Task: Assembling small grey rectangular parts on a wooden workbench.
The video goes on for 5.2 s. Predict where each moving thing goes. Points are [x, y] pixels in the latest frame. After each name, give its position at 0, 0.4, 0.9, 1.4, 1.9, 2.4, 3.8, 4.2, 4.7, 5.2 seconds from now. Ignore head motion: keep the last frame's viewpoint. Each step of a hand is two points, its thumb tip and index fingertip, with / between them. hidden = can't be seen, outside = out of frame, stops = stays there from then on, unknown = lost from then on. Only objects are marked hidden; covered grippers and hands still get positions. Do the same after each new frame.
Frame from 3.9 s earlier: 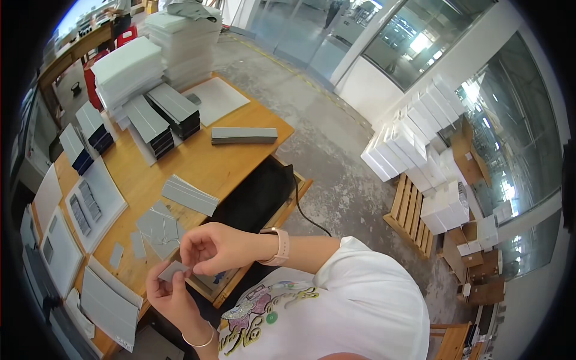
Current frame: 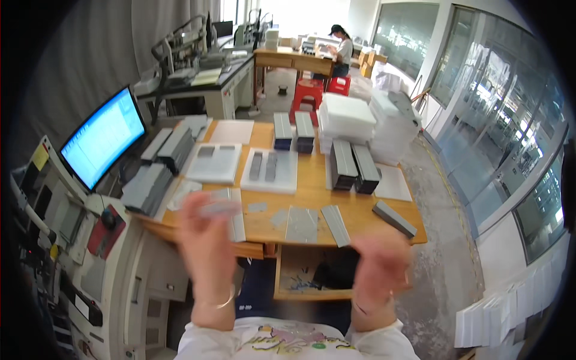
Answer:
small grey rectangular piece: [219, 209] [278, 218] [286, 237] [284, 241] [284, 244] [286, 240] [286, 239] [288, 239] [288, 238] [283, 250]
left hand: [213, 232]/[197, 209] [283, 224]/[275, 211] [286, 242]/[285, 234] [285, 244]/[286, 238] [286, 248]/[287, 242] [287, 245]/[289, 238] [284, 244]/[284, 238] [285, 243]/[286, 239] [286, 244]/[288, 239] [281, 253]/[287, 251]
right hand: [366, 278]/[373, 253] [294, 228]/[297, 217] [299, 244]/[299, 237] [297, 245]/[299, 240] [294, 249]/[295, 242] [296, 245]/[296, 240] [294, 245]/[295, 239] [292, 245]/[293, 239] [292, 245]/[293, 239] [287, 256]/[292, 247]

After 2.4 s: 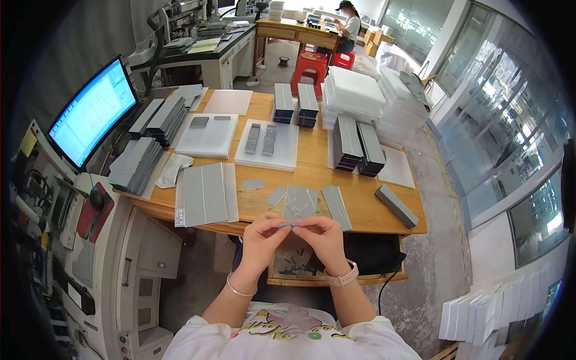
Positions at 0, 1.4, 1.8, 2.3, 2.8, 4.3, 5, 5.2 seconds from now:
small grey rectangular piece: [287, 224] [287, 223] [290, 223] [289, 222] [285, 236] [292, 126] [286, 130] [286, 130]
left hand: [288, 229]/[290, 222] [285, 227]/[285, 221] [285, 227]/[287, 222] [287, 228]/[289, 223] [282, 239]/[288, 237] [239, 215]/[244, 212] [248, 222]/[254, 218] [267, 214]/[269, 200]
right hand: [297, 229]/[298, 224] [295, 229]/[296, 223] [293, 229]/[294, 223] [293, 230]/[295, 223] [287, 242]/[293, 232] [299, 131]/[298, 128] [300, 150]/[300, 147] [302, 195]/[301, 186]

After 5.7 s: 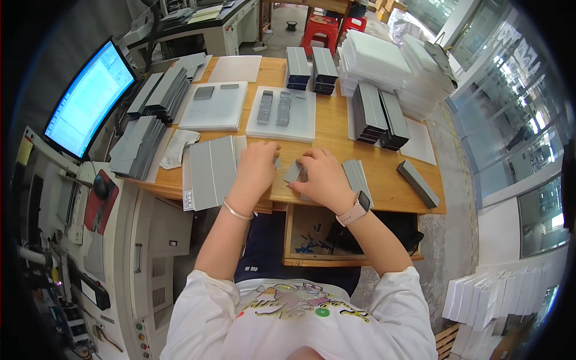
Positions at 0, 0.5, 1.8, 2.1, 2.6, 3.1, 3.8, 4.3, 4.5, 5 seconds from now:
small grey rectangular piece: [276, 164] hidden [287, 186] [288, 192] [281, 194] [278, 194] [307, 171] [307, 170] [304, 170] [302, 188]
small grey rectangular piece: [293, 172] [302, 167] [290, 186] [289, 192] [281, 194] [279, 194] [308, 171] [308, 170] [305, 170] [303, 188]
left hand: [270, 161]/[275, 146] [296, 161]/[295, 148] [279, 181]/[274, 176] [284, 195]/[281, 187] [276, 196]/[274, 192] [274, 195]/[271, 192] [303, 172]/[301, 168] [302, 171]/[301, 167] [300, 171]/[298, 167] [298, 189]/[295, 185]
right hand: [296, 181]/[302, 163] [308, 180]/[313, 151] [293, 201]/[297, 172] [302, 207]/[303, 179] [327, 195]/[336, 183] [349, 187]/[353, 175] [321, 167]/[337, 165] [321, 162]/[337, 165] [318, 165]/[332, 167] [320, 162]/[328, 162]

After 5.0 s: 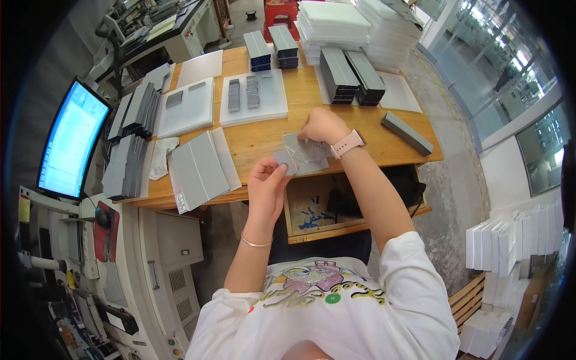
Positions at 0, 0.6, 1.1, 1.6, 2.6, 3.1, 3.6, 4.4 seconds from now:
small grey rectangular piece: [285, 163] [282, 160] [279, 162] [286, 161] [282, 147] [285, 161] [281, 162] [286, 171]
small grey rectangular piece: [285, 163] [282, 160] [279, 162] [286, 161] [282, 147] [285, 161] [282, 162] [288, 171]
bunch of thin grey cards: hidden hidden hidden [304, 148] [308, 128] [303, 158] [299, 159] [307, 159]
left hand: [282, 165]/[278, 162] [280, 162]/[277, 157] [277, 164]/[274, 159] [283, 164]/[280, 158] [280, 149]/[277, 145] [289, 169]/[285, 161] [285, 172]/[281, 164] [286, 172]/[281, 165]
right hand: [302, 135]/[310, 133] [299, 142]/[307, 128] [297, 141]/[304, 130] [301, 135]/[307, 129] [304, 112]/[305, 108] [300, 153]/[296, 138] [306, 169]/[306, 160] [324, 160]/[321, 150]

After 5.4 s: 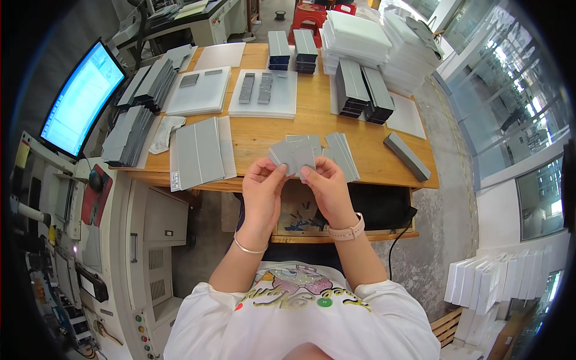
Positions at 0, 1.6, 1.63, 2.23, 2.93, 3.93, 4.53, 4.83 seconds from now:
small grey rectangular piece: [281, 157] [293, 159] [293, 159] hidden hidden hidden hidden hidden
bunch of thin grey cards: [296, 157] [301, 152] [300, 152] [278, 157] [253, 143] [266, 141] [289, 151] [290, 159]
left hand: [282, 166]/[277, 162] [287, 164]/[283, 160] [288, 164]/[284, 160] [271, 162]/[269, 156] [253, 147]/[249, 145] [266, 143]/[262, 143] [289, 157]/[281, 125] [294, 166]/[298, 147]
right hand: [304, 171]/[308, 165] [303, 157]/[308, 146] [304, 159]/[307, 148] [294, 174]/[292, 160] [261, 154]/[263, 126] [269, 148]/[271, 125] [285, 162]/[285, 144] [285, 171]/[285, 155]

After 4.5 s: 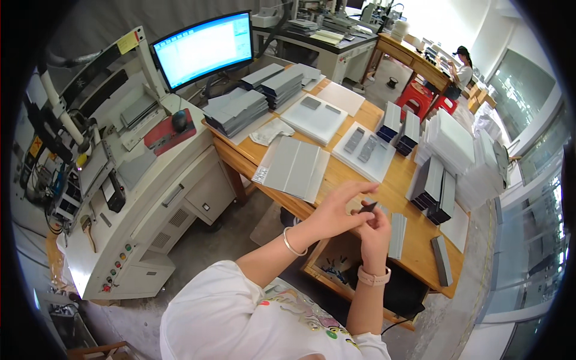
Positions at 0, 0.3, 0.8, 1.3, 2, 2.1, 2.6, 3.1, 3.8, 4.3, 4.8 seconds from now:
bunch of thin grey cards: [367, 208] [366, 215] [372, 213] [343, 208] [340, 221] [341, 222] [342, 224] [345, 224] [345, 224] [355, 213] [356, 211]
left hand: [367, 213]/[376, 186] [368, 221]/[379, 209] [369, 225]/[379, 202] [348, 215]/[349, 210] [343, 227]/[346, 218] [343, 227]/[346, 220] [347, 230]/[350, 222] [349, 231]/[353, 221] [347, 228]/[351, 221] [357, 220]/[360, 211] [361, 216]/[362, 208]
right hand: [358, 215]/[364, 202] [355, 221]/[361, 209] [367, 223]/[376, 209] [358, 223]/[366, 209] [352, 232]/[355, 227] [352, 234]/[355, 229] [355, 235]/[358, 231] [356, 235]/[359, 230] [356, 235]/[359, 231] [365, 225]/[368, 221] [365, 222]/[369, 216]

